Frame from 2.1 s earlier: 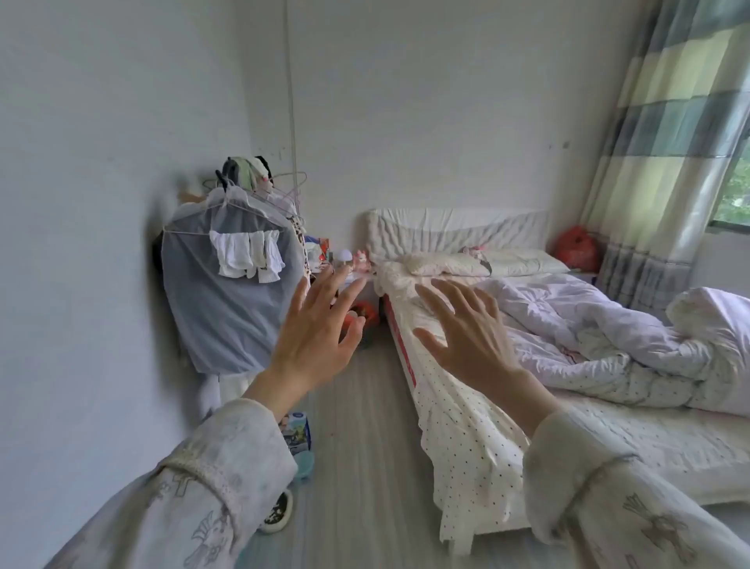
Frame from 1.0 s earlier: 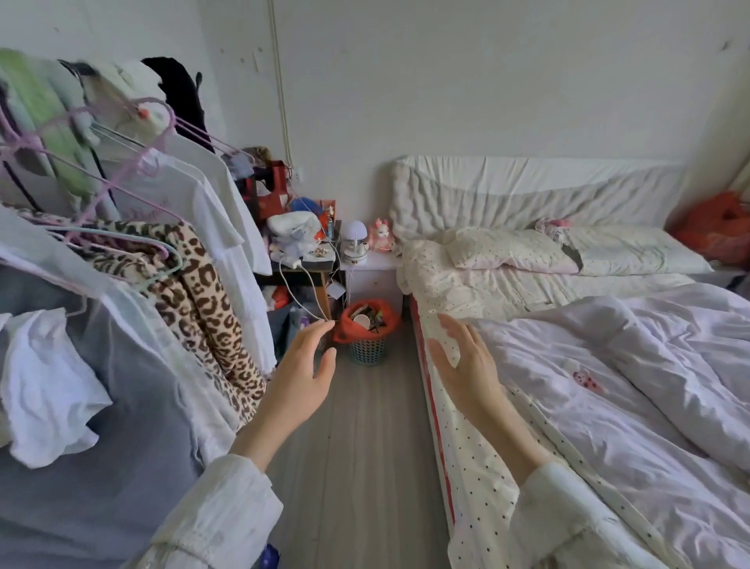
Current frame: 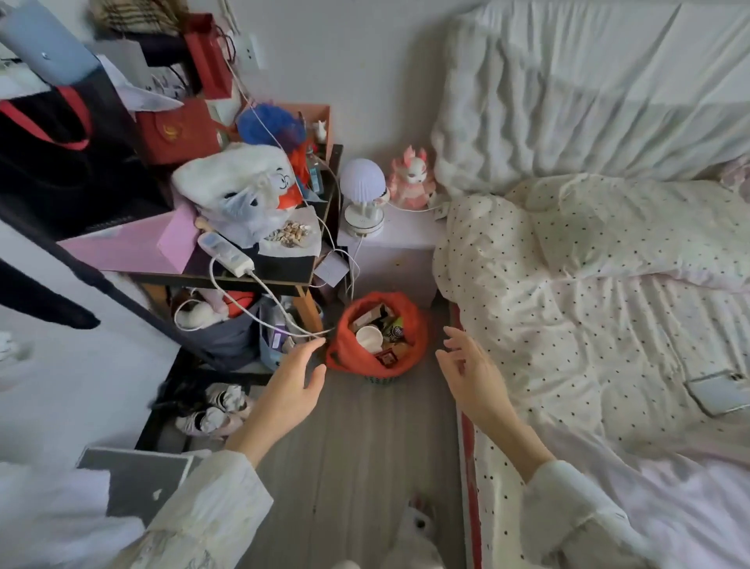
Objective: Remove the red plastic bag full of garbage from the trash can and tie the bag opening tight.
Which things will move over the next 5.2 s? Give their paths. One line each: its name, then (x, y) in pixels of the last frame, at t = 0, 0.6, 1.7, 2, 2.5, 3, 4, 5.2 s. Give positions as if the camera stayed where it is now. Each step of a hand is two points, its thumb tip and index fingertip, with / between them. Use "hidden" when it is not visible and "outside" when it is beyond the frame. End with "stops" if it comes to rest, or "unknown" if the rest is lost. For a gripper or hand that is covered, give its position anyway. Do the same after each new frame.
left hand: (325, 364)/(325, 335) (349, 381)/(359, 365) (364, 366)/(365, 365) (362, 352)/(365, 353) (332, 352)/(341, 344) (347, 353)/(333, 330) (339, 317)/(348, 315) (350, 277)/(354, 266)
right hand: (438, 349)/(442, 324) (400, 377)/(397, 363) (382, 375)/(384, 370) (403, 360)/(402, 353) (415, 334)/(415, 331) (419, 322)/(431, 325) (388, 343)/(399, 325) (398, 265)/(400, 250)

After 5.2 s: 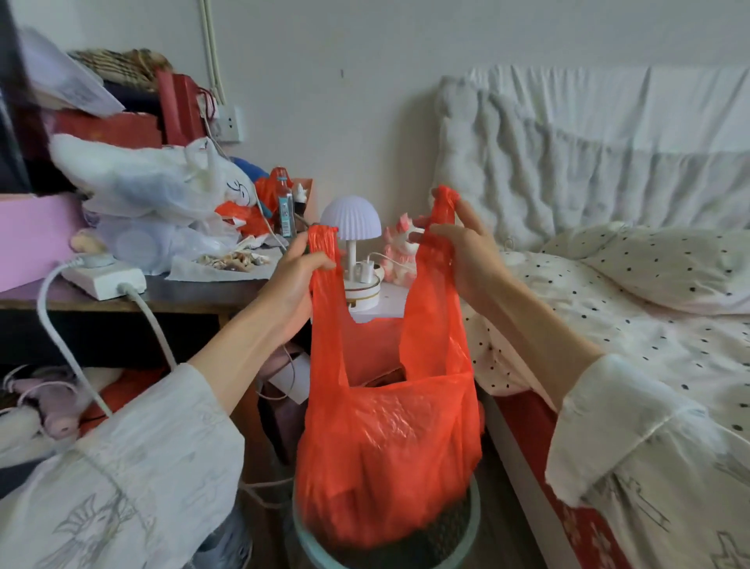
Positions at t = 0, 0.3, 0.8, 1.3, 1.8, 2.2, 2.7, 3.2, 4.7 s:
red plastic garbage bag: (389, 434) (376, 394) (235, 437) outside outside outside outside outside outside
left hand: (331, 269)/(340, 236) (325, 208)/(319, 154) (138, 152)/(126, 66) outside outside/(83, 547) outside outside outside outside
right hand: (427, 232)/(429, 191) (421, 183)/(431, 102) (278, 134)/(286, 17) (113, 414)/(117, 314) (175, 566)/(148, 551) outside/(244, 568) outside outside outside

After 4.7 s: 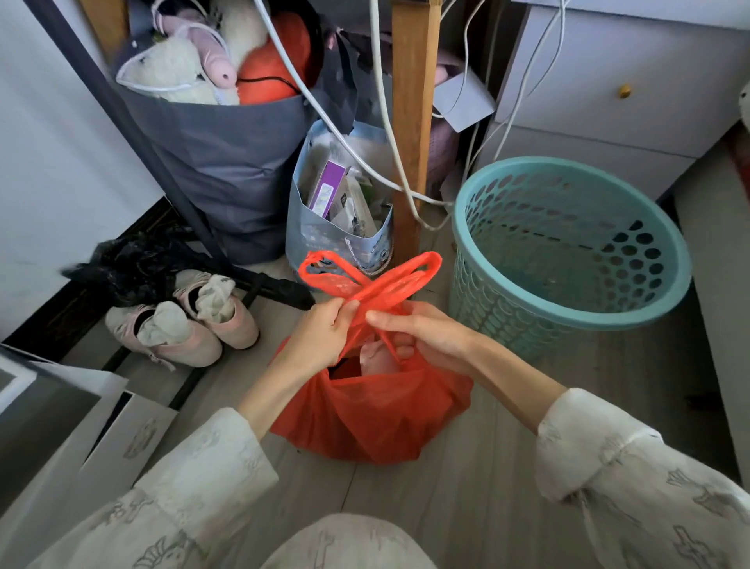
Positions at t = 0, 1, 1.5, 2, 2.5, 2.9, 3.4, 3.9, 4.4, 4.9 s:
red plastic garbage bag: (373, 397) (361, 387) (367, 380) (365, 381) (379, 385) (381, 392) (387, 392) (372, 387) (353, 377) (347, 386)
left hand: (355, 297)/(346, 325) (372, 316)/(352, 328) (335, 296)/(352, 266) (299, 285)/(286, 276) (265, 323)/(258, 292) (276, 295)/(282, 302) (340, 319)/(360, 324) (314, 304)/(329, 315) (287, 303)/(293, 325) (310, 285)/(315, 302)
right hand: (363, 317)/(363, 321) (386, 301)/(376, 299) (383, 272)/(376, 299) (444, 259)/(454, 293) (466, 331)/(481, 366) (447, 344)/(450, 368) (451, 288)/(431, 303) (415, 290)/(396, 313) (427, 303)/(427, 312) (367, 298)/(369, 307)

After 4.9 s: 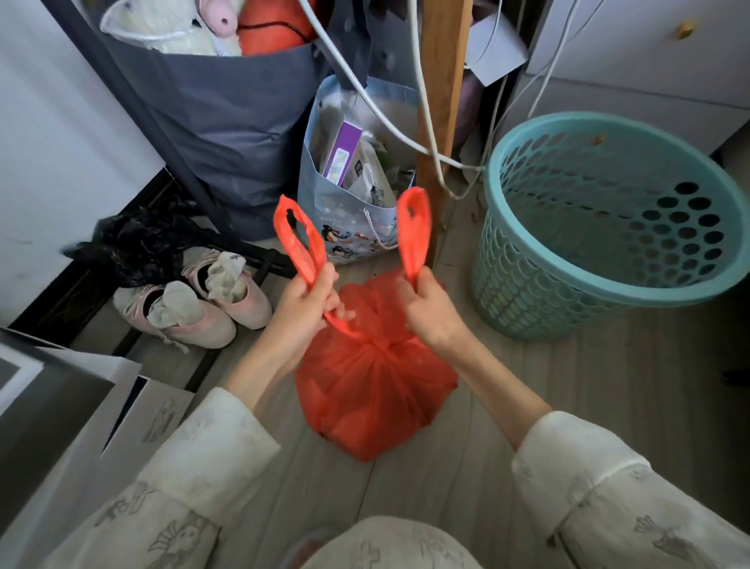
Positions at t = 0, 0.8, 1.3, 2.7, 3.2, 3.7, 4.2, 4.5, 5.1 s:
red plastic garbage bag: (375, 370) (384, 377) (405, 367) (404, 365) (408, 362) (402, 357) (401, 358) (403, 351) (399, 351)
left hand: (332, 262)/(337, 281) (379, 291)/(380, 283) (407, 300)/(368, 323) (410, 321)/(412, 316) (415, 318)/(415, 316) (404, 311)/(404, 298) (405, 301)/(400, 307) (394, 306)/(382, 318) (362, 318)/(355, 326)
right hand: (393, 274)/(394, 284) (392, 281)/(394, 326) (418, 282)/(416, 311) (410, 318)/(414, 304) (421, 311)/(417, 304) (418, 314)/(417, 298) (415, 300)/(417, 293) (426, 297)/(435, 293) (426, 303)/(429, 308)

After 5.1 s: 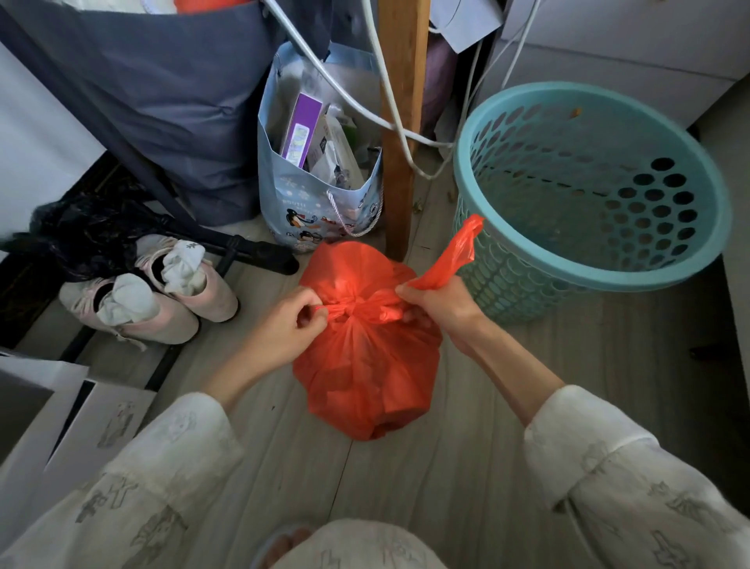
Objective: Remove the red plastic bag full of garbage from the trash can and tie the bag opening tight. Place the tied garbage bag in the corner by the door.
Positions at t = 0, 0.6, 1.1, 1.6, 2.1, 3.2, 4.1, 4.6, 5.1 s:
left hand: (327, 310)/(320, 319) (235, 158)/(284, 181) unknown
right hand: (394, 292)/(397, 297) (524, 189)/(668, 126) unknown

